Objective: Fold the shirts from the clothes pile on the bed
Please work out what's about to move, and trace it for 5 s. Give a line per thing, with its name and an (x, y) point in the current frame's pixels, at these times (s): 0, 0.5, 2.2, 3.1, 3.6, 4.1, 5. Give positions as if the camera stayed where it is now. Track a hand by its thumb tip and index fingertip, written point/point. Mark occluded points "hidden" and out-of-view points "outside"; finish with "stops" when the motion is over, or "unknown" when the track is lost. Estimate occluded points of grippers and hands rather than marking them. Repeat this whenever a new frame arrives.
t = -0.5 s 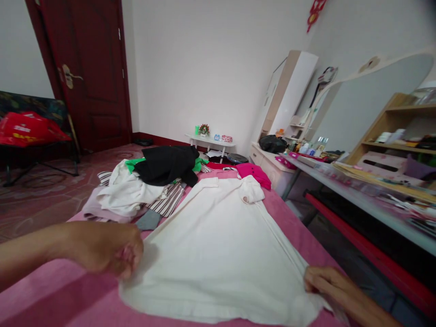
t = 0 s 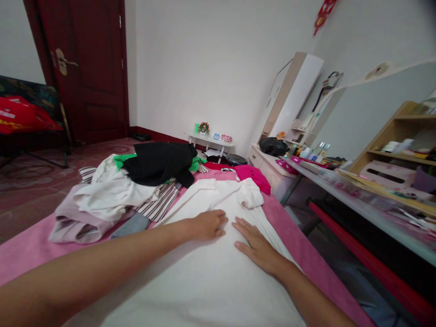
white T-shirt: (215, 254) (225, 237) (214, 222) (228, 227) (232, 220) (228, 217) (225, 244)
left hand: (224, 235)/(229, 224) (226, 224)/(230, 213) (212, 176)/(213, 178) (228, 198)/(226, 190) (228, 198)/(226, 189) (228, 197)/(226, 189) (227, 202)/(225, 193)
right hand: (239, 243)/(236, 224) (246, 191)/(244, 188) unknown

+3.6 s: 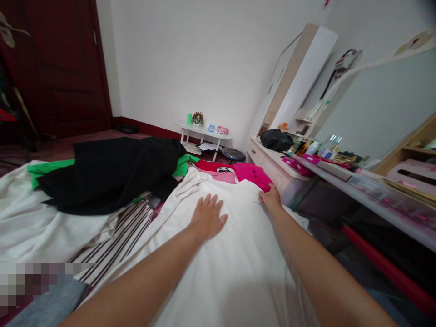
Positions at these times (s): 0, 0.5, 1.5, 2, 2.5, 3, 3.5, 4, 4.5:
white T-shirt: (232, 250) (226, 245) (223, 285) (228, 311) (234, 311) (215, 279) (214, 255) (211, 261) (199, 281)
left hand: (226, 215)/(223, 202) (226, 215)/(223, 201) (225, 222)/(222, 206) (220, 238)/(218, 218) (219, 239)/(217, 219) (217, 238)/(217, 218) (214, 203)/(210, 192) (213, 198)/(209, 188) outside/(160, 287)

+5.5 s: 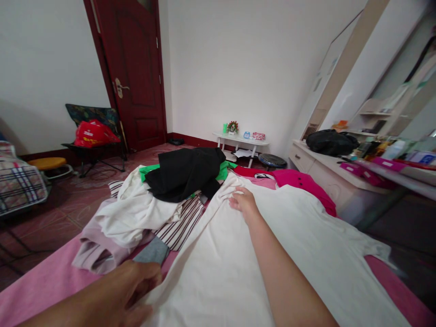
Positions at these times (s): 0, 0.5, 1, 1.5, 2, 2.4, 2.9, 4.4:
white T-shirt: (255, 253) (257, 253) (296, 254) (290, 249) (285, 240) (285, 241) (283, 238) (285, 266)
right hand: (231, 195)/(233, 189) (244, 182)/(247, 179) (259, 191)/(258, 193) (258, 197)/(256, 196) (249, 191)/(246, 184) (268, 194)/(263, 190) (249, 187)/(250, 183) (270, 205)/(264, 201)

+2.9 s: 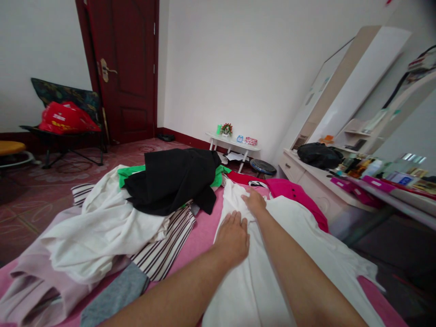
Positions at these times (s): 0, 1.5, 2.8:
white T-shirt: (279, 257) (279, 290) (279, 274)
right hand: (244, 196)/(245, 192) (265, 218)/(260, 213) (244, 224)/(239, 223)

